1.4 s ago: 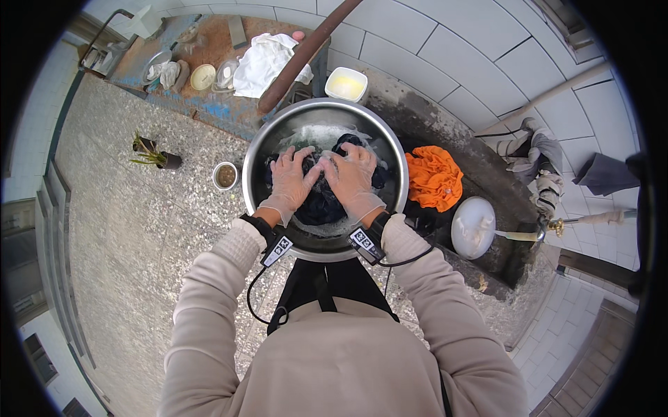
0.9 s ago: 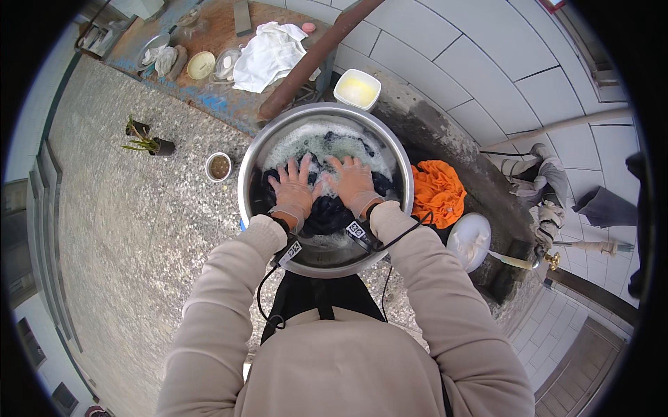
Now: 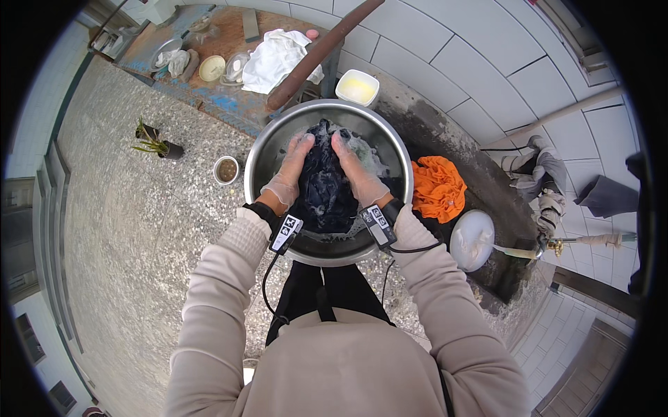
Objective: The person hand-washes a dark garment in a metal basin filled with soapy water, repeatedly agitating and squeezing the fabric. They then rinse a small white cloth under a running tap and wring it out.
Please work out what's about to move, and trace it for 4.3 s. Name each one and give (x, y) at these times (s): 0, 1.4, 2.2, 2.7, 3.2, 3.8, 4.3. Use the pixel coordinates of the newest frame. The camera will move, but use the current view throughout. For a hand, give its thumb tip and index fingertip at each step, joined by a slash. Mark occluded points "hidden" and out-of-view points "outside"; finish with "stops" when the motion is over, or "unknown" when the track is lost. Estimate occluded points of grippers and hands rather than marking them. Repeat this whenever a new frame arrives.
dark navy garment: (326, 181) (323, 196) (326, 188) (324, 181) stops
left hand: (308, 138)/(310, 134) (300, 181)/(287, 190) (329, 214)/(320, 162) (284, 158)/(275, 160) (289, 143)/(294, 146) (325, 177)/(296, 150) (322, 152)/(307, 142)
right hand: (337, 135)/(332, 138) (329, 160)/(335, 159) (340, 178)/(353, 164) (340, 144)/(357, 143) (357, 146)/(350, 138) (330, 186)/(348, 162) (319, 203)/(352, 166)

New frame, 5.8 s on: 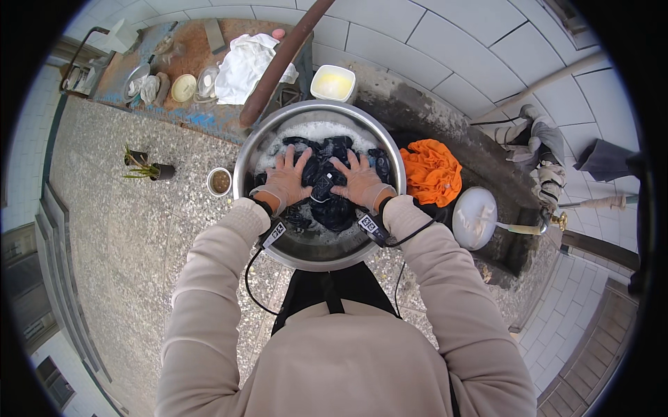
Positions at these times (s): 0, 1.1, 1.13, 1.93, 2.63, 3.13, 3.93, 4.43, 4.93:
dark navy garment: (326, 182) (326, 198) (326, 197) (323, 185) (320, 189) (320, 196) (317, 188) (323, 196) (316, 188)
left hand: (306, 192)/(308, 150) (306, 151)/(306, 153) (304, 152)/(305, 153) (312, 212)/(301, 166) (279, 156)/(292, 163) (317, 200)/(291, 163) (290, 143)/(293, 145) (314, 183)/(307, 155) (270, 184)/(269, 186)
right hand: (331, 192)/(333, 159) (319, 160)/(322, 152) (320, 161)/(322, 153) (331, 184)/(339, 170) (316, 154)/(320, 136) (317, 202)/(320, 170) (316, 155)/(318, 140) (321, 184)/(325, 156) (337, 190)/(340, 160)

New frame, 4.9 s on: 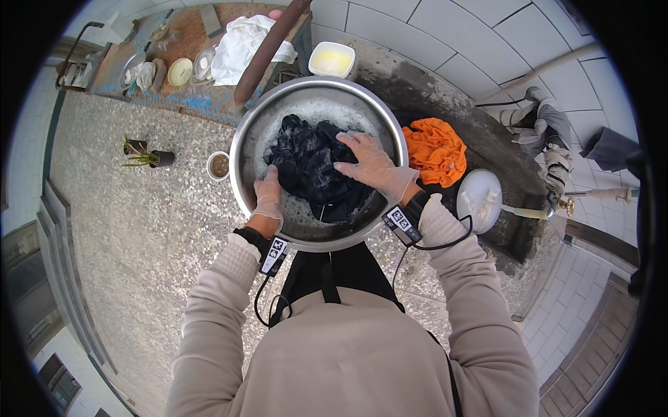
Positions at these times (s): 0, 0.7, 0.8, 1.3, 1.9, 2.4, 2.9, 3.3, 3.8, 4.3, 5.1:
left hand: (269, 165)/(268, 167) (270, 151)/(282, 156) (279, 154)/(283, 158) (292, 164)/(298, 161) (271, 142)/(281, 138) (304, 166)/(288, 167) (324, 177)/(318, 156) (322, 187)/(311, 177) (285, 162)/(284, 156) (277, 161)/(261, 148) (300, 172)/(277, 147)
right hand: (338, 169)/(340, 138) (319, 165)/(328, 156) (331, 162)/(338, 155) (362, 152)/(374, 137) (328, 171)/(324, 154) (385, 143)/(380, 126) (334, 159)/(325, 155) (349, 183)/(342, 168) (370, 125)/(365, 119) (373, 137)/(381, 125) (334, 137)/(335, 117)

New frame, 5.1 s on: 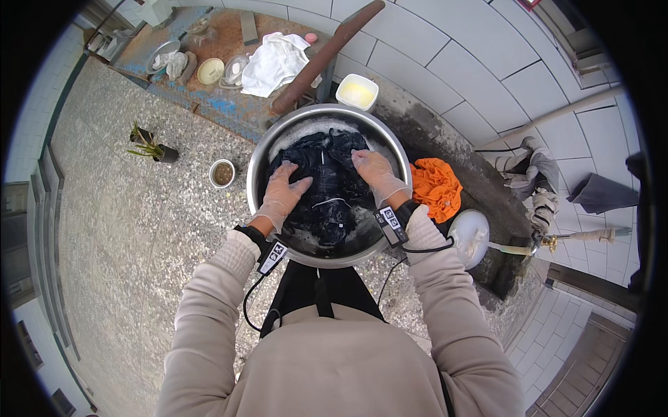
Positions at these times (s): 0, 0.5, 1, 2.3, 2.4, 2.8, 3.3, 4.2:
left hand: (311, 190)/(292, 164) (291, 155)/(300, 169) (333, 215)/(312, 161) (284, 165)/(306, 169) (291, 155)/(303, 161) (326, 190)/(310, 165) (293, 184)/(273, 193) (333, 200)/(320, 163)
right hand: (346, 164)/(349, 145) (341, 148)/(343, 146) (370, 174)/(371, 169) (326, 138)/(328, 139) (329, 140)/(337, 140) (334, 179)/(352, 164) (333, 141)/(352, 128) (331, 164)/(355, 148)

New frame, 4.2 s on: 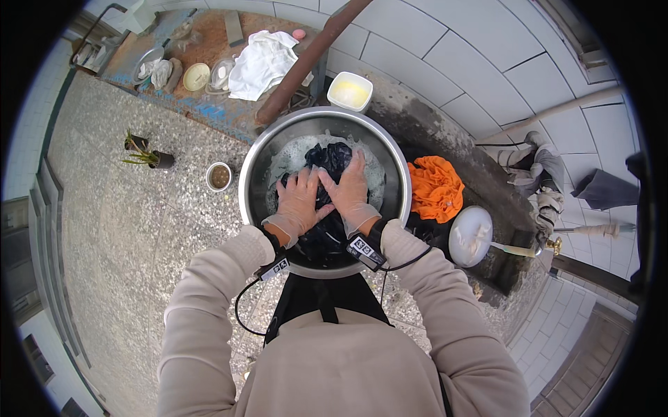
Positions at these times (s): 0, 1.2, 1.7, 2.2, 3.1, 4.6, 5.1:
left hand: (330, 206)/(314, 168) (319, 194)/(306, 153) (315, 190)/(310, 156) (319, 177)/(320, 160) (280, 160)/(290, 154) (307, 223)/(299, 168) (316, 215)/(303, 170)
right hand: (325, 170)/(350, 151) (344, 186)/(347, 159) (333, 171)/(334, 154) (358, 180)/(357, 174) (392, 148)/(393, 140) (328, 181)/(335, 154) (334, 182)/(340, 163)

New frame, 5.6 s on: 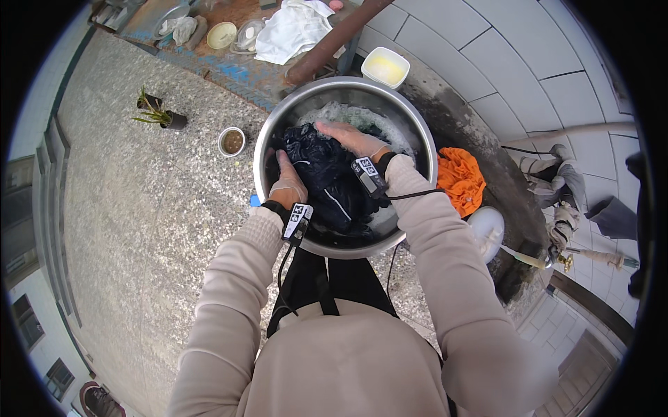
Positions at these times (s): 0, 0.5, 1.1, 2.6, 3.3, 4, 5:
dark navy garment: (326, 179) (344, 175) (342, 160) (345, 172) (344, 173) (345, 169) (376, 192)
left hand: (282, 151)/(299, 158) (341, 164)/(317, 142) (303, 138)/(291, 150) (345, 136)/(313, 123) (336, 163)/(314, 137) (334, 219)/(348, 164) (396, 158)/(397, 155)
right hand: (322, 125)/(319, 121) (349, 162)/(374, 136) (353, 125)/(375, 117) (351, 131)/(366, 123) (358, 157)/(374, 141) (345, 193)/(372, 159) (484, 219)/(471, 203)

